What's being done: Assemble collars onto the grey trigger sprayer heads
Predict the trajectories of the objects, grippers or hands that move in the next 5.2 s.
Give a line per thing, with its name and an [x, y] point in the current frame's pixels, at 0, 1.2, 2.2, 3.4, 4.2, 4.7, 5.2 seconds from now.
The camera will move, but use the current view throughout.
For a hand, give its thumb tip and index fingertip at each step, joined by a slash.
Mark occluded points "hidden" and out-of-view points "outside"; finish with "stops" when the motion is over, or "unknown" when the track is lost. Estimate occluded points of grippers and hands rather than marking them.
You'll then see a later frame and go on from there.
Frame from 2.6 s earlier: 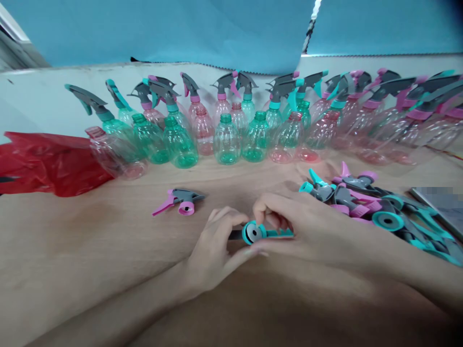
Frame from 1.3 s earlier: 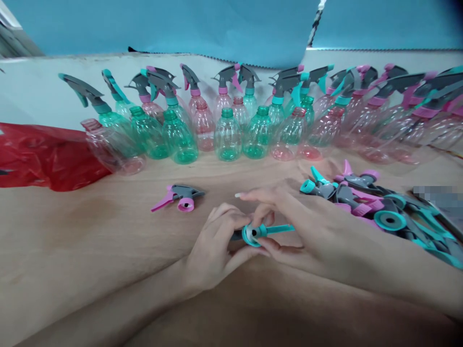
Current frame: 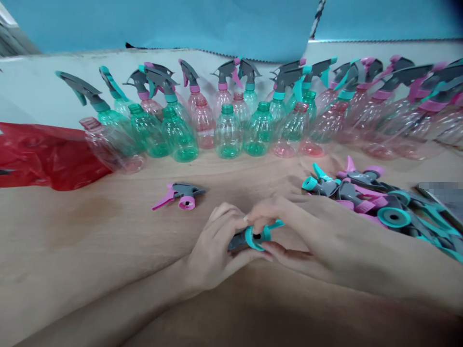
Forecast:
grey sprayer head with teal collar: [252, 237] [257, 234] [360, 193] hidden hidden hidden [345, 199]
grey sprayer head with pink collar: [183, 196] [183, 196] [183, 196] [217, 200] [274, 201] [406, 218] [354, 190]
grey sprayer head with pink collar: hidden hidden [320, 221] [320, 221] [336, 234] [343, 237] [343, 237]
left hand: [272, 257]/[258, 232] [282, 254]/[270, 231] [398, 219]/[383, 188] [218, 220]/[213, 196] [278, 203]/[277, 199] [398, 226]/[407, 210] [358, 201]/[348, 190]
right hand: [270, 240]/[252, 232] [281, 236]/[269, 238] unknown

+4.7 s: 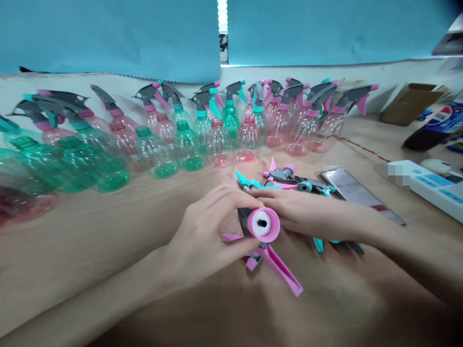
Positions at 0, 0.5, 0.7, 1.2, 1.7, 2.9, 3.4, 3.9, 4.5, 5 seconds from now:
grey sprayer head with pink collar: [259, 227] [248, 202] [236, 195] [237, 197] [232, 191] stops
left hand: [266, 232]/[264, 217] [255, 210]/[249, 200] [241, 200]/[238, 190] [238, 202]/[246, 188] [233, 196]/[241, 184] [231, 193]/[238, 183] [234, 200]/[236, 187] [237, 200]/[240, 186] [233, 199]/[240, 185] [233, 199]/[240, 187]
right hand: [256, 220]/[242, 215] [256, 190]/[251, 194] [252, 184]/[252, 188] [244, 198]/[253, 186] [247, 203]/[241, 178] [247, 191]/[241, 184] [249, 170]/[254, 172] [243, 174]/[248, 177] [244, 189]/[230, 166] [246, 191]/[244, 175]

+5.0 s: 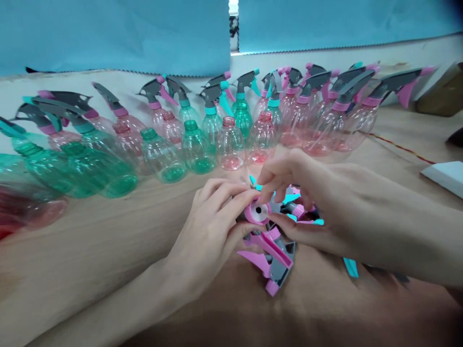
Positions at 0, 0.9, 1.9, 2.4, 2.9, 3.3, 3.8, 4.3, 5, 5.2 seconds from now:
grey sprayer head with pink collar: [257, 212] [257, 213] [252, 212] [252, 216] [252, 220] [243, 207] [273, 219] [311, 192] hidden hidden
grey sprayer head with teal collar: [328, 235] [328, 235] [328, 235] [328, 235] [328, 235] [328, 235] [328, 235] [328, 235] [328, 235] [309, 246]
left hand: [254, 217]/[262, 201] [259, 218]/[263, 199] [253, 216]/[263, 206] [260, 222]/[261, 221] [262, 230]/[269, 223] [244, 214]/[253, 199] [278, 223]/[280, 213] [299, 183]/[281, 186] [287, 286]/[274, 229] [275, 230]/[253, 186]
right hand: [274, 213]/[270, 192] [285, 209]/[269, 196] [269, 212]/[270, 211] [277, 214]/[258, 213] [276, 226]/[252, 219] [267, 204]/[258, 200] [321, 255]/[296, 238] [406, 238]/[376, 196] [309, 273]/[301, 210] [310, 237]/[299, 197]

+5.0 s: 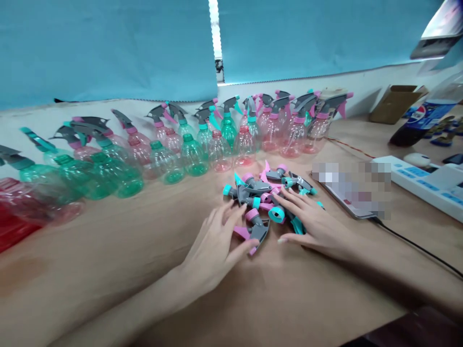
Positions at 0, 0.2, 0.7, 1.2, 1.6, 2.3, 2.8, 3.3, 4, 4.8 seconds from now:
grey sprayer head with pink collar: [257, 231] [257, 231] [253, 238] [243, 223] [252, 222] [246, 223] [234, 211] [221, 217] [222, 217] [225, 222]
grey sprayer head with teal collar: [281, 215] [275, 218] [286, 225] [281, 226] [280, 217] [280, 217] [280, 217] hidden hidden hidden
grey sprayer head with teal collar: [234, 191] [234, 191] [228, 189] [224, 178] stops
left hand: [256, 242]/[249, 207] [249, 207]/[234, 180] [270, 217]/[261, 195] [255, 195]/[249, 179] [262, 218]/[256, 199] [257, 222]/[240, 223] [235, 219]/[234, 208] [228, 221]/[225, 208] [226, 222]/[227, 209] [228, 226]/[227, 219]
right hand: [278, 240]/[271, 196] [275, 211]/[269, 186] [268, 200]/[260, 179] [273, 201]/[270, 184] [272, 241]/[263, 203] [271, 224]/[265, 214] [248, 201]/[253, 200] [231, 214]/[233, 222] [234, 218]/[235, 228] [228, 221]/[230, 224]

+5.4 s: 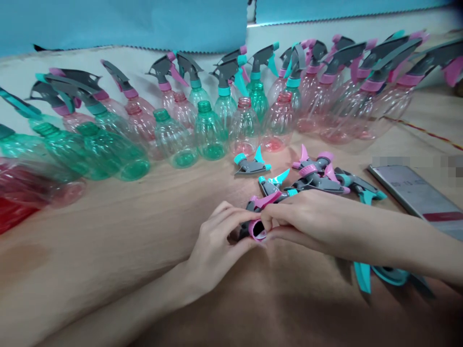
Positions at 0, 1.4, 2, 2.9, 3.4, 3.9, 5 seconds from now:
left hand: [263, 241]/[264, 226] [267, 243]/[260, 222] [265, 244]/[259, 224] [265, 242]/[260, 222] [262, 235]/[258, 219] [267, 244]/[262, 226] [258, 236]/[257, 218]
right hand: [276, 227]/[279, 237] [270, 225]/[271, 228] [273, 230]/[266, 229] [268, 233]/[274, 232] [263, 225]/[271, 230] [278, 233]/[270, 236] [268, 229]/[263, 232]

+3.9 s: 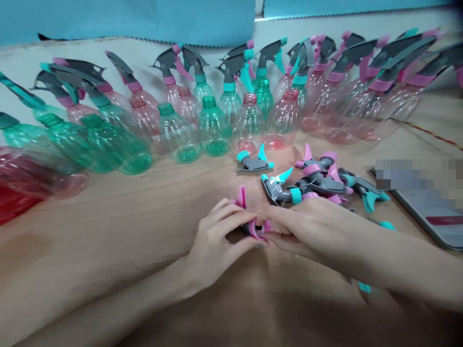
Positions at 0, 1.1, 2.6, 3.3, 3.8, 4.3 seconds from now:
grey sprayer head with pink collar: [255, 227] [249, 223] [151, 228] [157, 234] stops
grey sprayer head with teal collar: hidden hidden [337, 234] [372, 243] [254, 246] [239, 239]
left hand: [268, 241]/[263, 223] [259, 233]/[258, 215] [209, 241]/[213, 228] [325, 270]/[325, 247] [260, 255]/[256, 235] [253, 243]/[241, 227]
right hand: [279, 230]/[270, 234] [269, 226]/[264, 229] [353, 242]/[330, 221] [382, 259]/[357, 235] [272, 243]/[263, 242] [271, 261]/[278, 267]

